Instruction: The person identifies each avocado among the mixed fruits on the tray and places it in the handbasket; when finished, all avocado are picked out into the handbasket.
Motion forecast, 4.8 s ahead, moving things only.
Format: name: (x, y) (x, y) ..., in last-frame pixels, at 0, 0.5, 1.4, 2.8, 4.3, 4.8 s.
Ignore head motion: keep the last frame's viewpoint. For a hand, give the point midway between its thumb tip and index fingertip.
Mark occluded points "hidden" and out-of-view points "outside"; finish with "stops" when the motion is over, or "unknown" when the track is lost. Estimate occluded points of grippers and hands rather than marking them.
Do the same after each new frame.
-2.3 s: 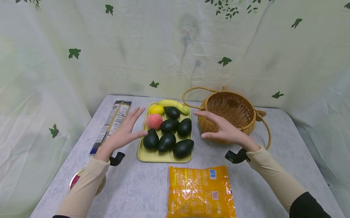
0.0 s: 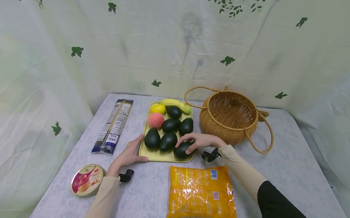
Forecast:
dark green avocado: (184, 150) (191, 133) (240, 107) (232, 117) stops
right hand: (176, 149) (183, 128) (234, 102) (220, 109) (171, 134) (164, 140)

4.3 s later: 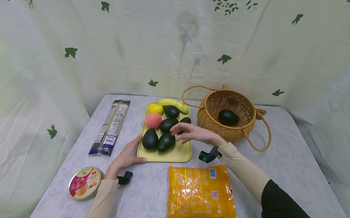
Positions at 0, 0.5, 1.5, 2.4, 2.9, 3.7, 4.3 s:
dark green avocado: (166, 142) (166, 143) (169, 147) (198, 116) (227, 106) (231, 103) (213, 112)
right hand: (169, 134) (162, 141) (159, 147) (192, 116) (221, 103) (222, 100) (217, 101)

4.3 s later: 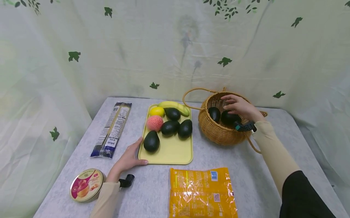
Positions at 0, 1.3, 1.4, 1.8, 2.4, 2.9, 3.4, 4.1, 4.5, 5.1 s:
dark green avocado: (151, 142) (151, 142) (151, 142) (151, 142) (152, 143) (151, 143) (159, 145) (190, 122) (222, 109) (243, 104)
right hand: (218, 102) (168, 124) (164, 127) (157, 133) (148, 141) (143, 141) (150, 142) (185, 116) (219, 103) (240, 99)

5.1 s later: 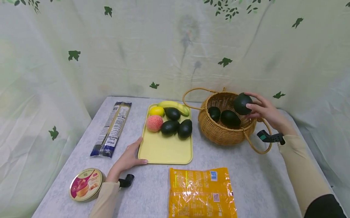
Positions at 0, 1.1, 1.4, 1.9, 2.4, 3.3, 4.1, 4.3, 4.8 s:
dark green avocado: (243, 104) (232, 126) stops
dark green avocado: (185, 129) (185, 129) (185, 129) (185, 129) (185, 129) (184, 126) (184, 128) (185, 126) (188, 121)
right hand: (240, 99) (223, 111) (220, 103) (199, 106) (182, 119) (174, 125) (175, 127) (175, 126) (178, 119)

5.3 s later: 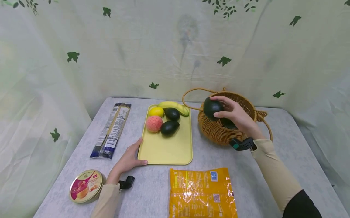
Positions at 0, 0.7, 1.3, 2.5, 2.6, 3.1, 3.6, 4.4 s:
dark green avocado: (213, 108) (244, 108) (230, 116) (230, 125) stops
right hand: (207, 106) (238, 104) (224, 112) (213, 105) (210, 104) (184, 110) (170, 117) (161, 125)

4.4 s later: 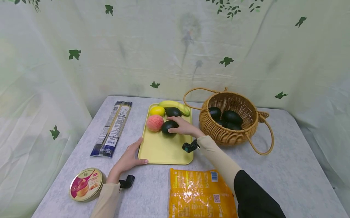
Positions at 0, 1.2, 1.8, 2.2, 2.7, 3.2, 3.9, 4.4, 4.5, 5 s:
dark green avocado: (170, 128) (181, 122) (215, 106) (232, 105) (228, 106) (224, 104) stops
right hand: (162, 124) (174, 119) (209, 101) (226, 100) (226, 100) (221, 100) (189, 99) (169, 100) (168, 101) (164, 110)

